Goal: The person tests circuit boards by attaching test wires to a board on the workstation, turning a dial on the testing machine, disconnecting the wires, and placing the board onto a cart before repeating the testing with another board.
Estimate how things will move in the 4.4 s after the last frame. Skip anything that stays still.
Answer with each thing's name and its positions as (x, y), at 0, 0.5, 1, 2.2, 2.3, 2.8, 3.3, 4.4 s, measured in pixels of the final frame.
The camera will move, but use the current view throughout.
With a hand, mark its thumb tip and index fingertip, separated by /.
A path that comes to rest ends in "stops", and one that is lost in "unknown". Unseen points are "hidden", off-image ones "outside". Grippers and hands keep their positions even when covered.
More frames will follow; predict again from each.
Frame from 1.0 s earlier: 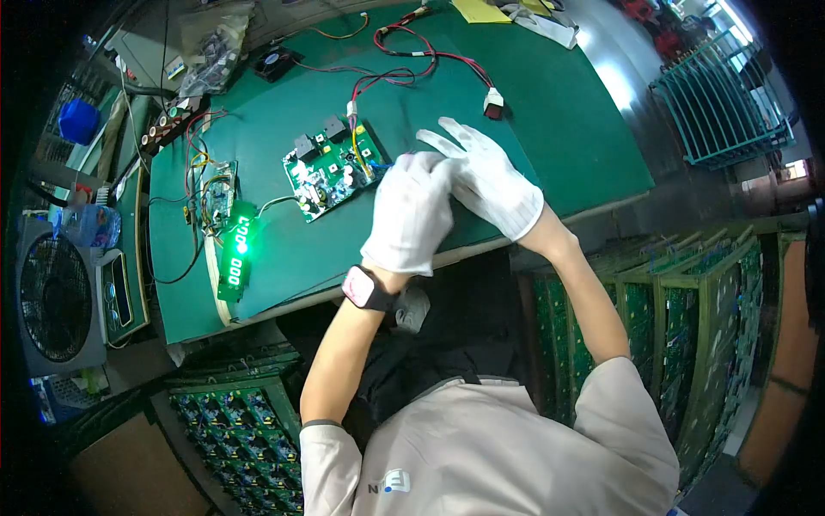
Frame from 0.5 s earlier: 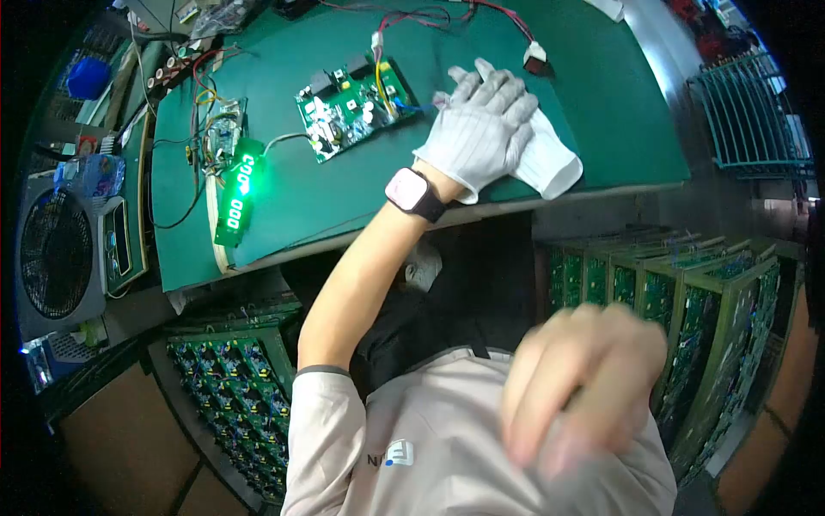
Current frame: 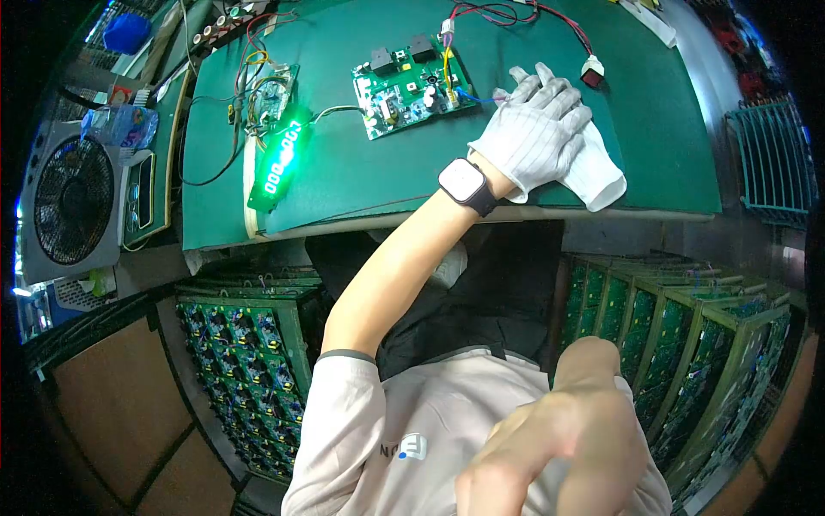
white work glove: (589, 165) (589, 165) (590, 168) (589, 167) (590, 167) (591, 165) (591, 135) (607, 116)
left hand: (581, 140)/(585, 111) (581, 139)/(584, 111) (581, 138)/(582, 113) (580, 138)/(584, 113) (580, 138)/(584, 113) (582, 140)/(587, 110) (572, 113)/(587, 90) (629, 181)/(623, 168)
right hand: outside outside outside outside outside (646, 232)/(628, 219) (602, 173)/(591, 148) (639, 111)/(608, 66)

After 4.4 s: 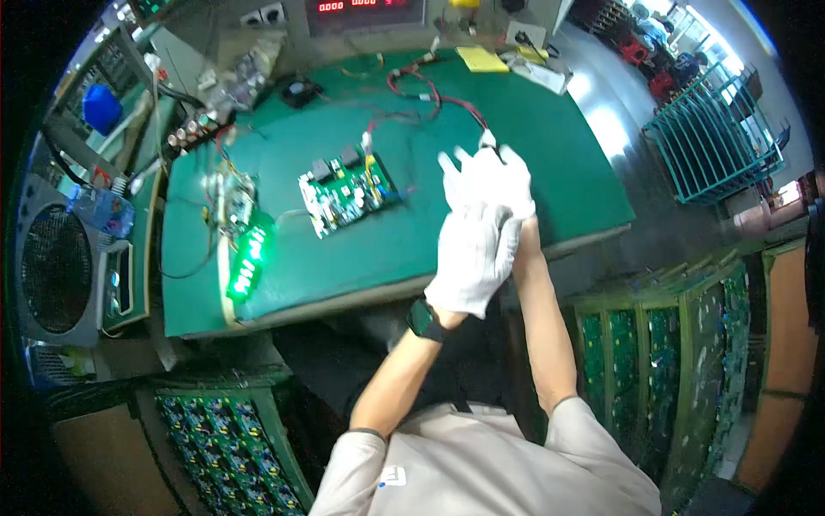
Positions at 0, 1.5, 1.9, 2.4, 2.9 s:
white work glove: (490, 181) (495, 118) (515, 111) (495, 145) (488, 206)
left hand: (517, 224)/(510, 215) (521, 158)/(510, 149) (501, 152)/(496, 133) (494, 153)/(489, 152) (474, 186)/(478, 178)
right hand: (515, 167)/(488, 140) (510, 89)/(481, 71) (456, 86)/(481, 53) (452, 152)/(459, 107) (444, 240)/(460, 217)

